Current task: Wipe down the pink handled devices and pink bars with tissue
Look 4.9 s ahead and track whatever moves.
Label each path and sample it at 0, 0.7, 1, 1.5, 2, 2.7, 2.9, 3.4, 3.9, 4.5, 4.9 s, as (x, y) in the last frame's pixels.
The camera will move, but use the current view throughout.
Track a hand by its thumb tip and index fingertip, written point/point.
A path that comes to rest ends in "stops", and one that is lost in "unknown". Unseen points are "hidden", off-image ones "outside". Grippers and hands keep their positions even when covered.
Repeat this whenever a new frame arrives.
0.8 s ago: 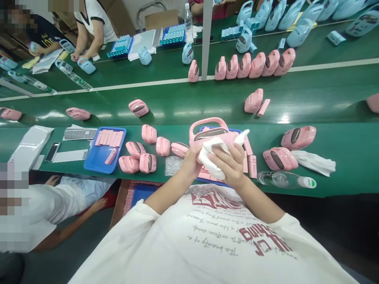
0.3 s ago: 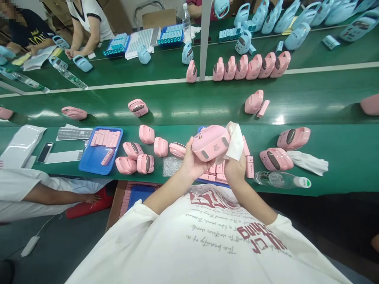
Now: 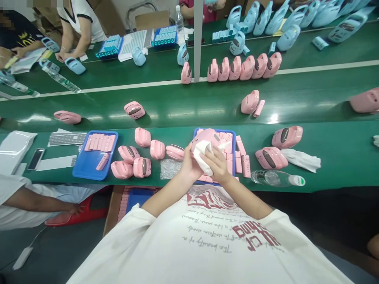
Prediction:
white tissue: (203, 156) (239, 147) (237, 129) (214, 120) (219, 132) (228, 155) (232, 158) (234, 166) (236, 132) (226, 135) (217, 138)
pink handled device: (207, 143) (192, 108) (194, 102) (205, 105) stops
pink handled device: (134, 110) (134, 110) (134, 110) (140, 109) (143, 114) (158, 173) stops
pink bar: (240, 145) (239, 140) (237, 122) (214, 110) stops
pink bar: hidden (199, 139) (199, 139) (199, 139) (199, 139) (199, 139) (199, 139) (198, 134) (222, 162) (230, 167) (228, 172)
left hand: (194, 140)/(206, 145) (196, 117)/(188, 113) (200, 110)/(191, 104) (158, 105)/(151, 97) (140, 113)/(139, 114) (159, 169)/(158, 169) (163, 161)/(157, 156) (199, 141)/(196, 137) (223, 175)/(221, 161) (229, 163)/(239, 167) (226, 158)/(241, 174)
right hand: (205, 166)/(197, 158) (236, 148)/(242, 148) (232, 128)/(235, 132) (212, 113)/(212, 114) unknown

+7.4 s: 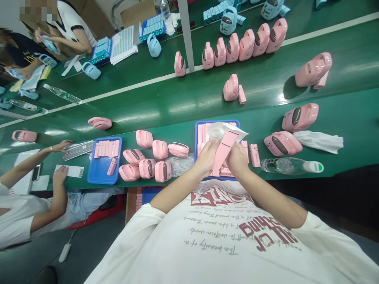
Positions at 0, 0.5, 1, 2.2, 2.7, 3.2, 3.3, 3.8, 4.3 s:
white tissue: (224, 131) (254, 125) (248, 124) hidden (214, 91) (216, 95) (205, 106) (180, 153) (183, 166)
pink handled device: (282, 144) (282, 144) (282, 144) hidden (209, 97) (210, 96) (216, 95) stops
pink handled device: (178, 149) (178, 149) (178, 149) (178, 149) (178, 149) (178, 150) (179, 153) (182, 165) (181, 162)
pink bar: (224, 151) (249, 131) hidden (189, 102) (197, 104) stops
left hand: (219, 137)/(223, 146) (215, 151)/(212, 144) (214, 146)/(212, 137) (194, 103)/(192, 106) (189, 114)/(186, 112) (179, 146)/(179, 154) (179, 150)/(178, 158) (189, 170)/(174, 161) (188, 167)/(175, 159)
right hand: (235, 139)/(221, 153) (248, 127)/(247, 127) (245, 128)/(251, 127) unknown

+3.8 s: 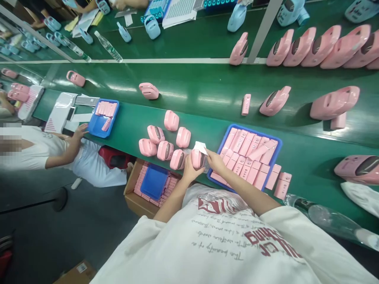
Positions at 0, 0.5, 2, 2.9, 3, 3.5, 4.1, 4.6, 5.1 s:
white tissue: (201, 148) (200, 161) (218, 177) (220, 177) (226, 175) (217, 178) (221, 174) (224, 177) (215, 174)
pink handled device: (198, 159) (199, 156) (208, 193) (210, 192) (213, 196) (206, 193) (212, 189) (205, 182) (206, 156)
left hand: (203, 167)/(192, 152) (204, 164)/(193, 151) (205, 210)/(208, 182) (206, 210)/(207, 179) (206, 212)/(208, 179) (199, 214)/(204, 181) (208, 205)/(209, 178) (200, 200)/(200, 173) (209, 176)/(197, 152)
right hand: (207, 156)/(200, 148) (205, 168)/(199, 164) (209, 208)/(210, 185) (209, 207)/(209, 184) (209, 208)/(211, 184) (211, 210)/(208, 186) (213, 205)/(213, 188) (219, 189)/(216, 184) (205, 181)/(199, 176)

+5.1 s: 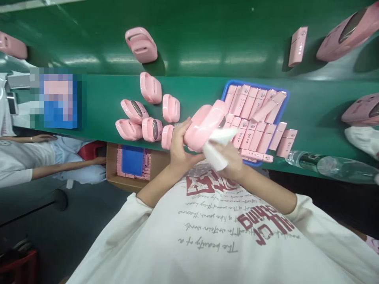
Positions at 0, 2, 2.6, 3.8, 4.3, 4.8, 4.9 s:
white tissue: (218, 147) (258, 126) (236, 157) hidden (297, 114) (278, 113) (287, 124)
pink handled device: (205, 126) (237, 106) (229, 116) (229, 129) (228, 111) (224, 85) (223, 76)
pink bar: (287, 143) (287, 143) (287, 143) (287, 143) (287, 143) (292, 133) (294, 131)
left hand: (211, 152)/(191, 124) (214, 65)/(228, 63) (204, 82)/(235, 66) (182, 143)/(208, 121) (198, 115)/(213, 85) (238, 81)/(239, 73) (237, 71)/(237, 61)
right hand: (207, 158)/(198, 153) (223, 147)/(244, 122) (296, 119)/(237, 107) unknown

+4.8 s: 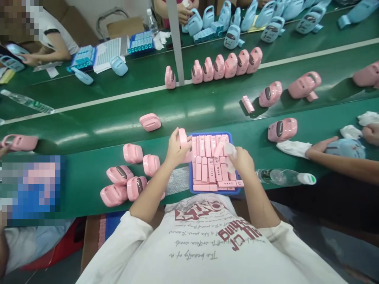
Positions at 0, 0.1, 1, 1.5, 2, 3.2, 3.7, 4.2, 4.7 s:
white tissue: (230, 150) (242, 155) (204, 118) (202, 111) (252, 142) (250, 153) (234, 167) (273, 172) (257, 165)
pink handled device: (184, 145) (184, 138) (190, 111) stops
pink handled device: (150, 122) (150, 122) (153, 124) (164, 133) (170, 161) stops
pink bar: (244, 162) (245, 160) (210, 126) (189, 106) (222, 110) stops
pink bar: hidden hidden hidden hidden hidden (216, 185) (211, 184) (183, 147) (187, 149)
left hand: (190, 143)/(191, 137) (190, 135)/(189, 129) (167, 120)/(164, 110) (157, 133)/(162, 132) (163, 158)/(170, 158) (215, 182)/(225, 187) (209, 165)/(223, 190) (185, 150)/(181, 147) (189, 151)/(185, 151)
right hand: (231, 155)/(232, 152) (243, 158)/(245, 154) (202, 116)/(204, 115) (203, 107)/(202, 110) (247, 145)/(248, 136) (250, 156)/(244, 150) (227, 176)/(215, 163) (277, 171)/(267, 165) (258, 165)/(250, 163)

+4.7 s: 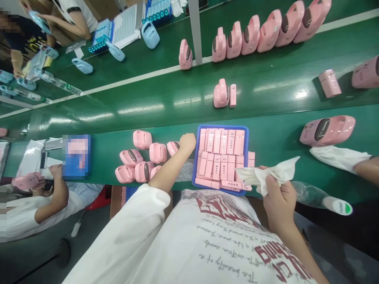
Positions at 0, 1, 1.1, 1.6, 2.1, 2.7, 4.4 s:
white tissue: (268, 174) (252, 163) (260, 158) (209, 204) (243, 161) (263, 136) (278, 108)
pink handled device: (327, 130) (327, 130) (327, 130) (327, 130) (327, 130) (327, 130) (282, 112)
pink bar: (190, 144) (196, 163) (201, 175) (200, 186) (228, 177) (255, 142) (256, 146)
pink bar: (203, 163) (203, 163) (203, 163) (203, 163) (203, 163) (202, 159) (185, 164)
left hand: (196, 142)/(192, 141) (189, 174)/(200, 161) (195, 182)/(208, 173) (190, 159)/(220, 178) (228, 167)/(235, 176) (206, 165)/(203, 158) (190, 164)/(191, 158)
right hand: (268, 174)/(261, 169) (250, 167)/(249, 154) (255, 165)/(254, 148) (207, 213)/(198, 193) (226, 174)/(226, 170) (252, 147)/(261, 143) (267, 98)/(274, 99)

